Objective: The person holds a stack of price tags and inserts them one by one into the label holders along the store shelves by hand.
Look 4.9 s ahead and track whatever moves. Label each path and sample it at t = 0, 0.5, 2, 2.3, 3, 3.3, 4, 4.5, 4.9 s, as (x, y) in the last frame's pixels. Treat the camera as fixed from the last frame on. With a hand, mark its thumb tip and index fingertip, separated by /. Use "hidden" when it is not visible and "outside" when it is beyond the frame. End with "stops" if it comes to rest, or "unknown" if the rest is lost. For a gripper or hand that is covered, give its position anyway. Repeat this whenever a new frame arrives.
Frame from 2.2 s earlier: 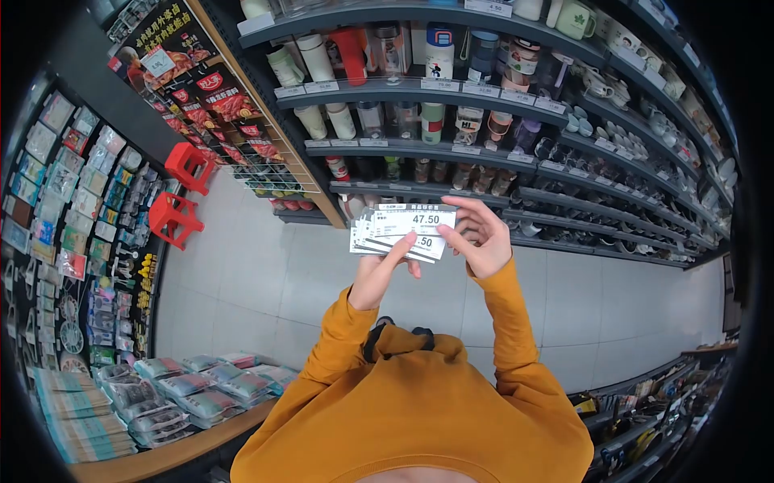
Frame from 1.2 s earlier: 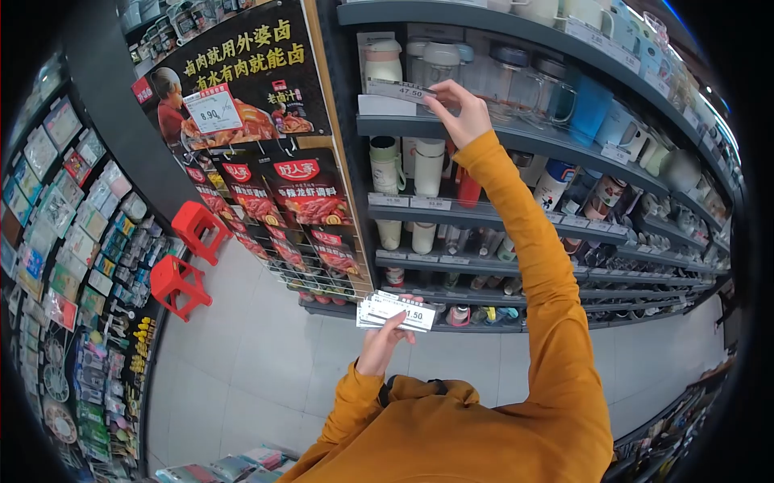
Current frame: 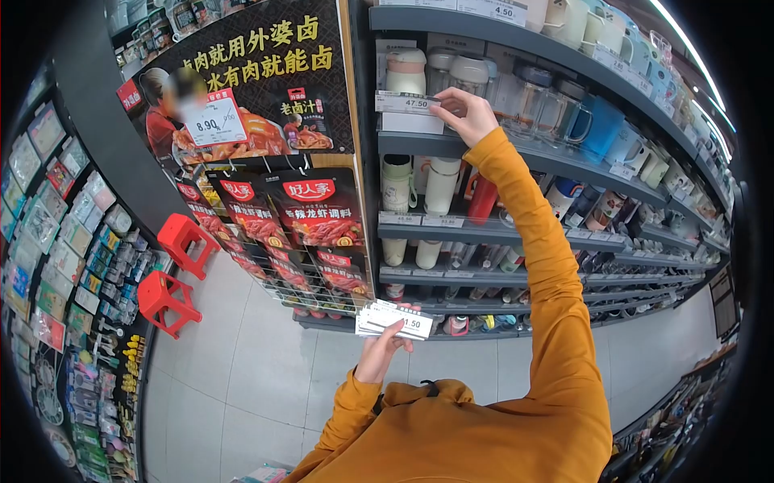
stack of white price tags: (394, 321) (389, 326) (551, 406) (588, 436) (601, 455) (597, 465) (599, 466) (600, 459) (612, 441)
47.50 price tag: (408, 104) (415, 108) (414, 121) stops
11.50 price tag: (399, 322) (395, 327) (552, 401) (591, 430) (626, 421) (681, 388) (684, 385) (673, 385) (683, 373)
12.50 price tag: hidden hidden hidden hidden (602, 456) (598, 466) (600, 466) (601, 458) (612, 440)
left hand: (400, 322)/(406, 308) (395, 326)/(400, 312) (560, 403)/(558, 403) (598, 435)/(594, 425) (609, 452)/(607, 446) (603, 466)/(603, 452) (606, 465)/(604, 453) (603, 457)/(604, 444) (611, 442)/(616, 426)
right hand: (433, 108)/(436, 98) (443, 108)/(436, 97) (570, 402)/(570, 393) (608, 429)/(607, 423) (635, 428)/(631, 426) (685, 396)/(682, 394) (689, 392)/(686, 389) (678, 392)/(675, 390) (686, 382)/(683, 381)

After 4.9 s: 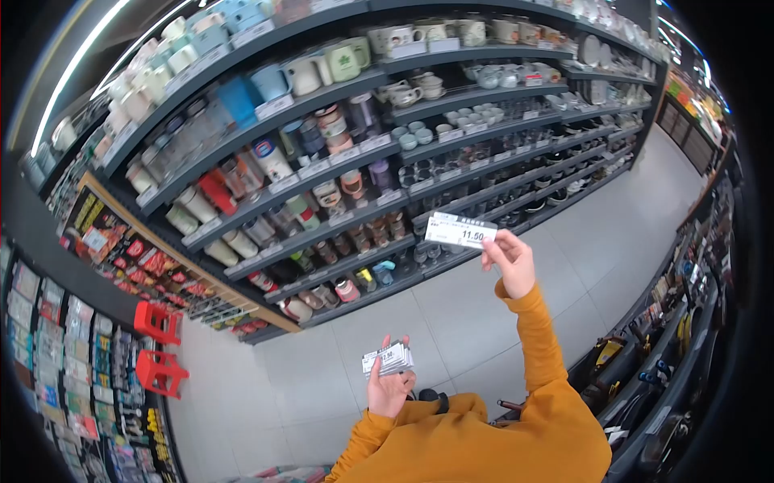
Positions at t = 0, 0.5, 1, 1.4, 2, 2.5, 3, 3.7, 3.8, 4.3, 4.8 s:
stack of white price tags: (387, 359) (424, 288) (432, 210) (454, 194) (487, 191) (497, 186) (509, 200) (524, 296) (527, 301) (555, 281) (578, 244)
11.50 price tag: (461, 232) (453, 209) (455, 160) (434, 126) (416, 141) (419, 145) stops
12.50 price tag: (386, 357) (424, 285) (433, 211) (456, 193) (489, 191) (499, 186) (510, 199) (525, 292) (529, 295) (571, 223) (592, 182)
10.80 price tag: hidden hidden hidden hidden hidden hidden hidden hidden hidden (557, 281) (580, 244)
left hand: (377, 360)/(390, 338) (420, 278)/(440, 277) (432, 204)/(442, 203) (456, 188)/(457, 185) (488, 187)/(484, 185) (502, 183)/(494, 180) (514, 196)/(507, 194) (532, 290)/(527, 288) (536, 294)/(529, 291) (562, 278)/(557, 271) (587, 243)/(579, 236)
right hand: (486, 242)/(482, 243) (473, 204)/(472, 208) (469, 162)/(469, 147) (446, 124)/(445, 123) (428, 132)/(426, 134) (434, 136)/(427, 136) (503, 205)/(513, 214) (538, 288)/(537, 286) (543, 289)/(543, 288) (584, 227)/(581, 228) (604, 184)/(599, 187)

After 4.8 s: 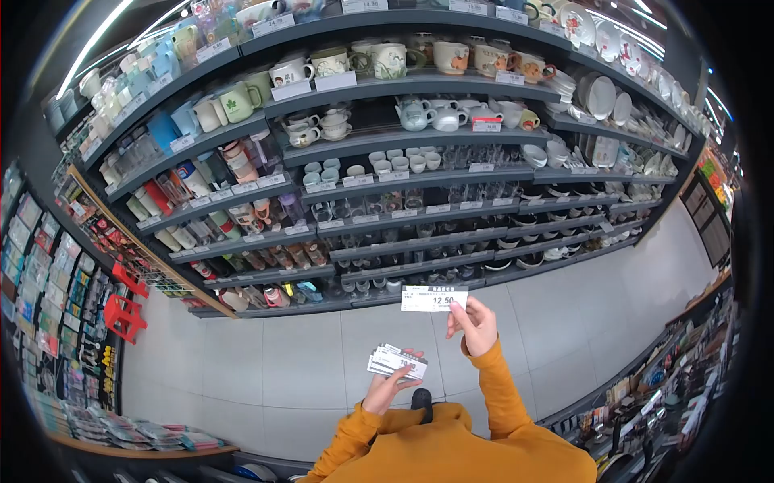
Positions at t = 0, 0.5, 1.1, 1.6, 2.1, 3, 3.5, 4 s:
stack of white price tags: (397, 362) (432, 349) (438, 339) (442, 336) (459, 328) (566, 251) (616, 252) (640, 226)
12.50 price tag: (434, 298) (456, 263) (458, 249) (468, 249) (493, 282) (589, 244) (631, 261) (653, 228)
10.80 price tag: (400, 362) (436, 348) (443, 337) (445, 335) (461, 330) (568, 254) (613, 238) (641, 228)
left hand: (408, 366)/(410, 351) (444, 351)/(443, 336) (452, 341)/(449, 327) (454, 338)/(451, 325) (467, 330)/(468, 320) (571, 248)/(573, 253) (621, 252)/(622, 261) (643, 225)/(643, 230)
right hand: (454, 307)/(447, 308) (478, 269)/(473, 274) (480, 256)/(473, 258) (489, 256)/(483, 259) (512, 288)/(504, 290) (599, 250)/(594, 251) (637, 266)/(639, 265) (657, 232)/(656, 232)

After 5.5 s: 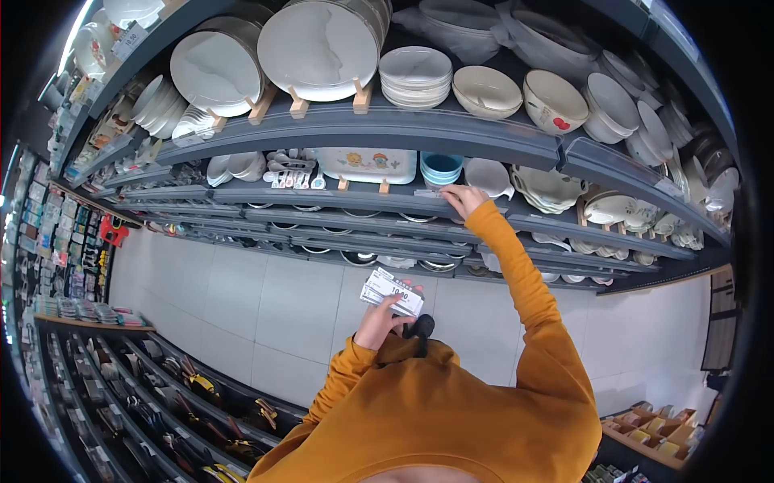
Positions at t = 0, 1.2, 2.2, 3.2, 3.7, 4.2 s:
stack of white price tags: (392, 293) (241, 349) (214, 365) (189, 365) (192, 315) (206, 260)
10.80 price tag: (395, 292) (251, 344) (228, 351) (203, 322) (202, 252) (239, 183)
4.00 price tag: hidden hidden (216, 365) (190, 363) (193, 313) (206, 259)
left hand: (399, 297)/(407, 283) (249, 355)/(257, 347) (215, 370)/(225, 357) (186, 364)/(196, 356) (189, 313)/(200, 304) (203, 257)/(215, 249)
right hand: (446, 195)/(446, 193) (264, 366)/(269, 364) (237, 369)/(245, 370) (206, 336)/(210, 327) (205, 261)/(210, 252) (244, 183)/(249, 179)

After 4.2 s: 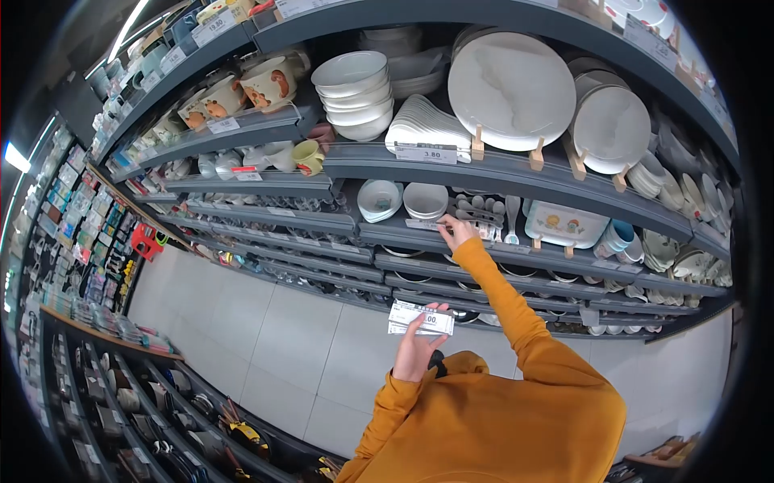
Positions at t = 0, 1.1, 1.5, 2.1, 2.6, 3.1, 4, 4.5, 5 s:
stack of white price tags: (421, 320) (406, 317) (363, 361) (309, 419) (300, 437) (302, 432) (260, 421) (261, 373) (273, 313)
4.00 price tag: (422, 318) (410, 315) (369, 357) (322, 411) (318, 426) (325, 420) (285, 306) (297, 208) (305, 207)
24.50 price tag: hidden hidden hidden hidden hidden (306, 433) (261, 418) (262, 370) (276, 310)
left hand: (423, 316)/(436, 306) (408, 314)/(423, 303) (364, 361)/(380, 348) (319, 422)/(327, 417) (310, 441)/(318, 433) (308, 435)/(317, 426) (262, 419)/(269, 411) (263, 371)/(271, 368) (276, 308)/(287, 303)
right hand: (439, 226)/(442, 223) (438, 229)/(435, 222) (420, 253)/(420, 242) (337, 436)/(344, 433) (330, 449)/(337, 447) (335, 443)/(339, 440) (293, 318)/(296, 312) (305, 212)/(309, 209) (314, 208)/(312, 201)

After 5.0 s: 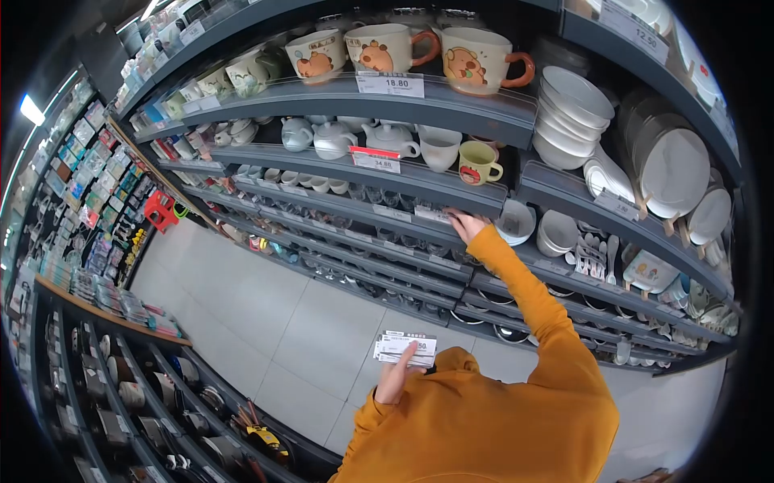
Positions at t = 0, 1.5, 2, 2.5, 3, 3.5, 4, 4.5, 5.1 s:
stack of white price tags: (405, 349) (297, 341) (254, 363) (296, 388) (359, 444) (370, 445) (378, 451) (378, 455) (345, 430)
24.50 price tag: (409, 345) (303, 335) (269, 349) (319, 375) (393, 430) (418, 462) (426, 461) (414, 442) (334, 384)
left hand: (414, 344)/(421, 337) (306, 339)/(311, 339) (260, 367)/(267, 362) (296, 398)/(314, 388) (361, 452)/(378, 441) (372, 454)/(388, 441) (381, 459)/(397, 447) (383, 460)/(398, 452) (350, 433)/(364, 429)
right hand: (452, 220)/(448, 211) (316, 344)/(325, 345) (275, 358)/(282, 360) (334, 392)/(335, 393) (411, 454)/(408, 455) outside/(434, 481) outside/(442, 481) (433, 462)/(429, 459) (356, 407)/(354, 404)

